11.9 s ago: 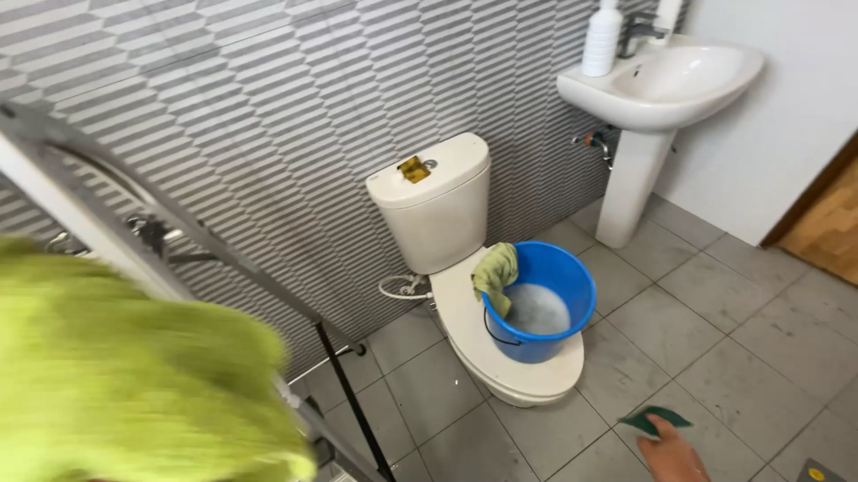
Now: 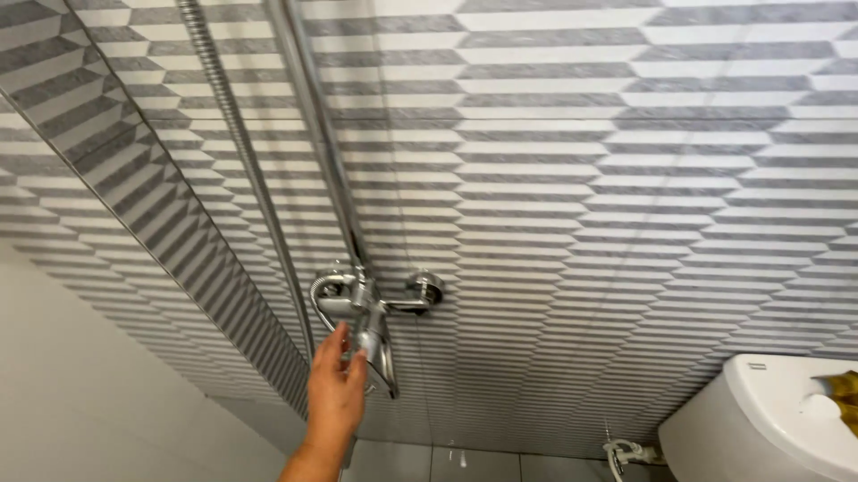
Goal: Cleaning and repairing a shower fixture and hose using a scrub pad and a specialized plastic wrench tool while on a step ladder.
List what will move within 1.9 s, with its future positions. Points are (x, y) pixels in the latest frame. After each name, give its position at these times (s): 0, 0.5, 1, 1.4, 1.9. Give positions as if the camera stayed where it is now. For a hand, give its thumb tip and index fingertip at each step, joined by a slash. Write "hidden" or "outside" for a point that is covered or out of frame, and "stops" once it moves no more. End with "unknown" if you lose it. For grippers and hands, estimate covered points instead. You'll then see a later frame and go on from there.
yellow plastic scraper tool: hidden hidden (524, 387) (452, 345) (429, 336)
left hand: (362, 354)/(346, 323) (367, 344)/(363, 304) (353, 345)/(352, 304) (363, 343)/(364, 307) (365, 352)/(371, 321)

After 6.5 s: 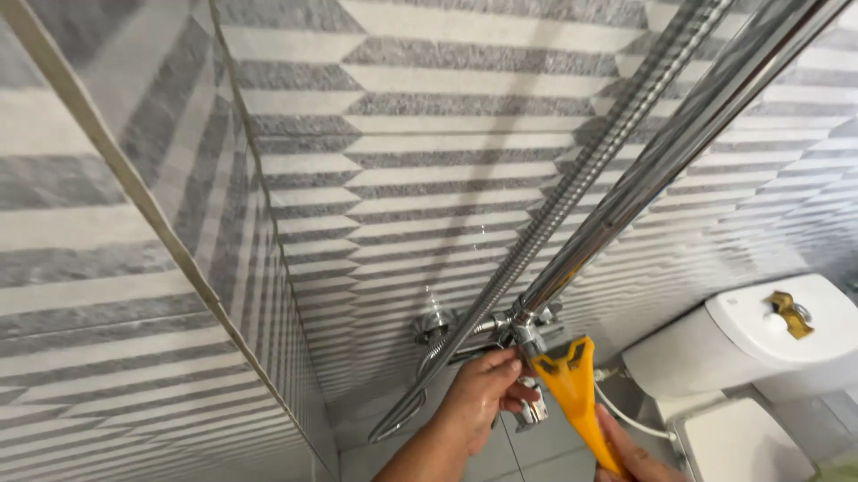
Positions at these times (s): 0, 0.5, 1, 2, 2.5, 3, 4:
yellow plastic scraper tool: hidden (569, 393) (586, 407) hidden hidden (509, 421) (490, 382)
left hand: (516, 364)/(530, 355) (519, 372)/(536, 366) (522, 373)/(539, 369) (534, 388)/(528, 339) (533, 406)/(512, 360) (515, 454)/(497, 391) (505, 404)/(497, 365)

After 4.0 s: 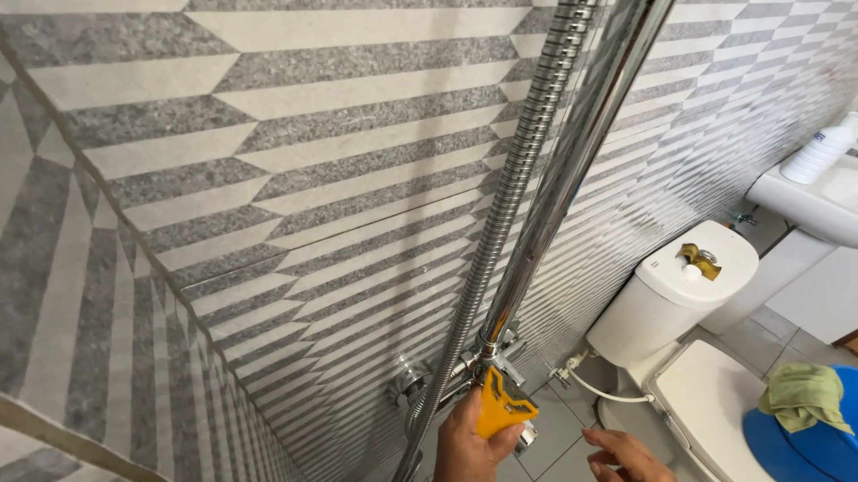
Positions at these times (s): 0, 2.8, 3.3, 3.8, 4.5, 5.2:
yellow plastic scraper tool: (500, 408) (588, 471) (586, 461) (584, 453) (543, 401) (534, 396)
left hand: (520, 425)/(501, 389) outside/(561, 427) (534, 453)/(507, 398) (509, 422)/(483, 372) (497, 380)/(517, 378) (500, 380)/(520, 375)

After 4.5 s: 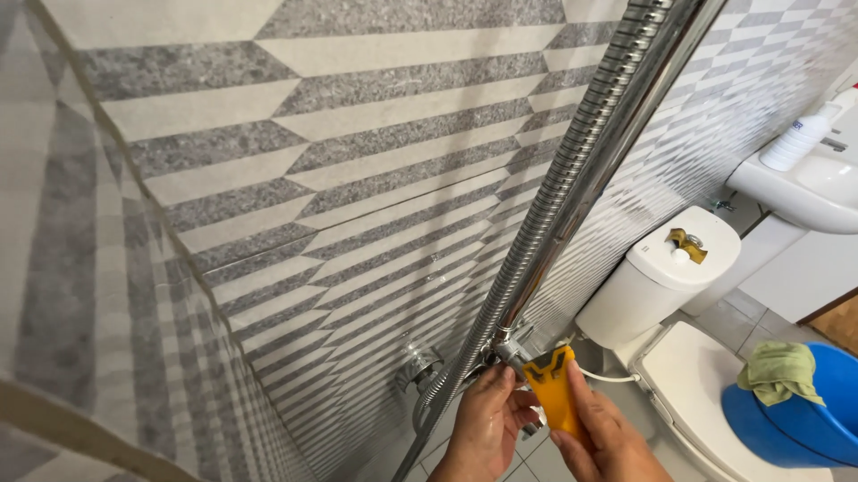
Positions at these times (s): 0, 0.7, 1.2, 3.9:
left hand: (507, 368)/(526, 366) (510, 368)/(531, 363) (512, 366)/(529, 359) (505, 405)/(498, 369)

